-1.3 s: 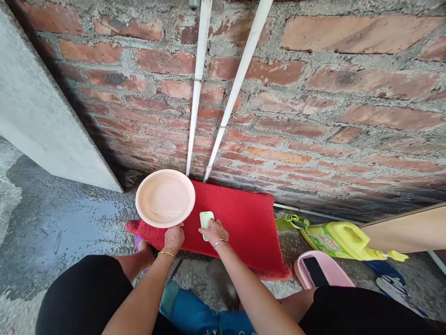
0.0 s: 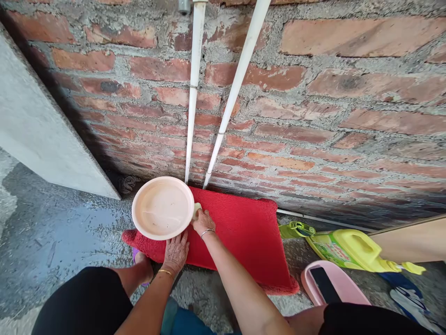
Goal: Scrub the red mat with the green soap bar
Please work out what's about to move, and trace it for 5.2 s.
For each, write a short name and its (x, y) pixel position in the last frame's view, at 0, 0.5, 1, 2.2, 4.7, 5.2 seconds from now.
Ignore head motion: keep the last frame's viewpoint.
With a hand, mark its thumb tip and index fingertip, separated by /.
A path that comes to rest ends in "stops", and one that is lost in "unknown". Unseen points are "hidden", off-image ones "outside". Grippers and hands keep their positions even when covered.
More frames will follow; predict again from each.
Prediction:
pale green soap bar: (197, 211) (228, 228) (239, 234) (234, 239) (234, 239) (230, 235)
left hand: (185, 242)/(187, 231) (186, 242)/(187, 231) (188, 242)/(189, 232) (187, 246)/(189, 235) (189, 243)/(192, 234) (193, 242)/(196, 230)
right hand: (192, 220)/(196, 215) (221, 232)/(226, 230) (230, 236)/(235, 235) (338, 300)/(339, 298) (370, 258)/(365, 254) (225, 247)/(228, 231)

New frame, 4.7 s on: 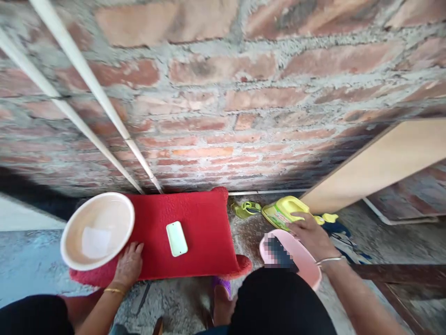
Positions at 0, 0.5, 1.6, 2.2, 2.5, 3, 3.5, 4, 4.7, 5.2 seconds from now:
pale green soap bar: (176, 238) (176, 234) (215, 198) (159, 212) (147, 209) (178, 204) (166, 210) (164, 209) (179, 207) (187, 204)
left hand: (135, 256)/(142, 244) (143, 253)/(146, 239) (146, 249)/(149, 235) stops
right hand: (283, 220)/(283, 217) (169, 249)/(175, 231) (207, 200)/(216, 195) (155, 221)/(158, 210) (143, 217)/(148, 208) (171, 207)/(178, 204) (162, 217)/(167, 210) (160, 215)/(165, 209) (174, 214)/(178, 205) (181, 209)/(187, 203)

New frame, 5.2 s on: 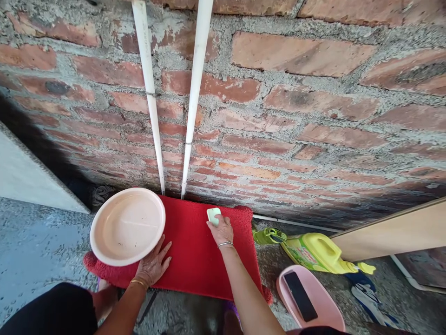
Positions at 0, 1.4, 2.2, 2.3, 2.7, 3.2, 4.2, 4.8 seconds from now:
pale green soap bar: (215, 218) (214, 228) (227, 256) (238, 261) (197, 249) (207, 243) (174, 224) (164, 238)
left hand: (167, 255)/(170, 242) (167, 256)/(170, 242) (167, 256)/(170, 242) (167, 256)/(170, 242) (167, 255)/(170, 242) (167, 255)/(170, 242) (168, 256)/(168, 241) (149, 269)/(155, 264)
right hand: (209, 222)/(215, 217) (211, 234)/(214, 229) (220, 261)/(224, 256) (227, 261)/(231, 258) (195, 259)/(197, 249) (203, 249)/(208, 243) (169, 232)/(175, 225) (157, 245)/(165, 240)

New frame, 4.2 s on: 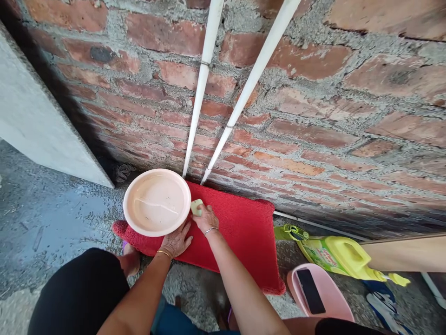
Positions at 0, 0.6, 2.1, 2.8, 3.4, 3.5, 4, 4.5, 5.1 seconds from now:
pale green soap bar: (197, 208) (188, 220) (196, 238) (196, 229) (194, 216) (204, 218) (203, 211) (202, 203) (208, 198)
left hand: (189, 236)/(190, 223) (174, 245)/(178, 241) (202, 251)/(193, 230) (201, 238)/(194, 224) (202, 223)/(192, 213) (209, 227)/(200, 215) (208, 220)/(200, 208) (209, 211)/(199, 200) (216, 206)/(206, 196)
right hand: (193, 215)/(197, 210) (182, 225)/(188, 221) (238, 239)/(243, 231) stops

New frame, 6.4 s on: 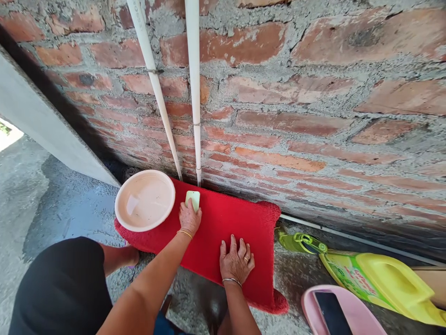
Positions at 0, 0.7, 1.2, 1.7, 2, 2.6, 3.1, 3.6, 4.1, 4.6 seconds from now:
pale green soap bar: (192, 202) (194, 211) (211, 228) (209, 235) (180, 228) (168, 233) (181, 245) (184, 251) (155, 235) (169, 248)
left hand: (196, 208)/(189, 199) (199, 220)/(192, 209) (213, 239)/(206, 223) (209, 246)/(203, 230) (185, 237)/(178, 224) (172, 243)/(167, 230) (181, 256)/(177, 241) (182, 262)/(179, 246) (150, 246)/(153, 232) (163, 262)/(167, 244)

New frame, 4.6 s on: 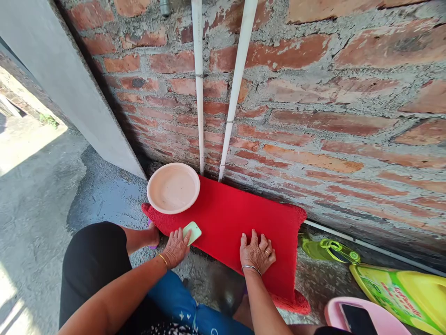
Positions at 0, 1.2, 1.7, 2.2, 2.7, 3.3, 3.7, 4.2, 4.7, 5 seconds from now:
pale green soap bar: (191, 234) (224, 238) (227, 235) (223, 224) (212, 206) (218, 205) (210, 191) (212, 187) (238, 202) (220, 203)
left hand: (186, 245)/(190, 230) (221, 247)/(218, 230) (224, 245)/(221, 229) (224, 235)/(219, 221) (216, 216)/(210, 205) (221, 214)/(216, 203) (217, 197)/(209, 189) (218, 192)/(210, 186) (240, 211)/(233, 199) (225, 213)/(218, 202)

